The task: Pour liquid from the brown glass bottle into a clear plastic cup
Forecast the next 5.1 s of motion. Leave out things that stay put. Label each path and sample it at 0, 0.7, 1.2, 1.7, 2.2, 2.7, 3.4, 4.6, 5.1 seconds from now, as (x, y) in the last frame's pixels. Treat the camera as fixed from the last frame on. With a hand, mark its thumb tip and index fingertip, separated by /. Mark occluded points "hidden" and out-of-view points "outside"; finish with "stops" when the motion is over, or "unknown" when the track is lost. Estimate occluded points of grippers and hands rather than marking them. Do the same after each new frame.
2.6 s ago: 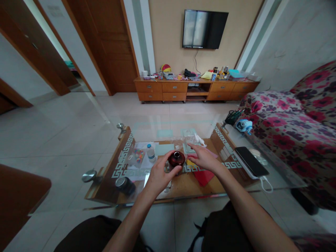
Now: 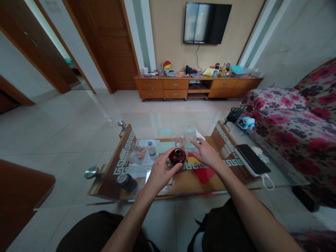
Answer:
right hand: (193, 152)/(191, 141) (192, 152)/(191, 140) (193, 153)/(192, 140) (192, 153)/(192, 140) (193, 154)/(192, 140) (192, 153)/(192, 140) (200, 154)/(200, 150) (185, 155)/(180, 148) (184, 159)/(174, 153)

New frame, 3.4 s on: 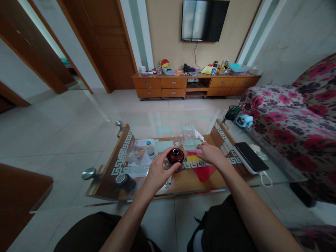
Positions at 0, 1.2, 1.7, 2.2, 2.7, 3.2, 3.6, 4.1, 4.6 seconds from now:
right hand: (198, 153)/(197, 148) (182, 154)/(177, 147) (181, 158)/(170, 152) (178, 157)/(177, 149) (182, 154)/(180, 147) (183, 158)/(174, 152) (184, 157)/(179, 140) (183, 154)/(178, 146) (181, 159)/(178, 154)

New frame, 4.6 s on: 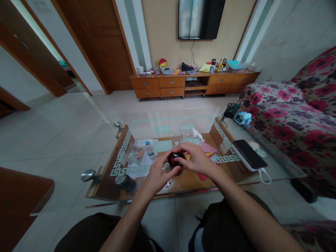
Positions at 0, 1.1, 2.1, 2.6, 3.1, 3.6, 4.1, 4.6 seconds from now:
brown glass bottle: (175, 161) (184, 157) (190, 143) stops
black bottle cap: (177, 154) (185, 146) (193, 133) stops
small translucent plastic funnel: (197, 134) (199, 135) (196, 99) (183, 111) (184, 112) (185, 114) (185, 116) (184, 123)
left hand: (179, 167)/(176, 151) (190, 162)/(186, 146) (190, 159)/(184, 156) (224, 229)/(222, 217) unknown
right hand: (177, 159)/(174, 154) (206, 138)/(208, 136) (195, 95)/(196, 94) (182, 106)/(183, 107) (184, 106)/(185, 107) (184, 108)/(185, 108) (184, 112)/(185, 111) (194, 126)/(197, 126)

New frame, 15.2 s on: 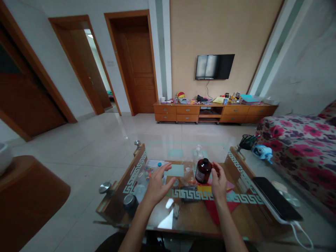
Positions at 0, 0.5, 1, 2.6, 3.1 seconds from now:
brown glass bottle: (203, 172) (195, 171) (169, 178) (174, 174) (174, 178)
black bottle cap: (206, 162) (197, 162) (169, 168) (175, 162) (175, 167)
left hand: (172, 179)/(171, 166) (177, 183)/(175, 172) (175, 182)/(168, 169) (174, 179)/(174, 171) (177, 183)/(175, 171)
right hand: (213, 170)/(213, 164) (205, 169)/(202, 164) (187, 185)/(182, 171) (176, 164)/(175, 157) (174, 170)/(174, 156)

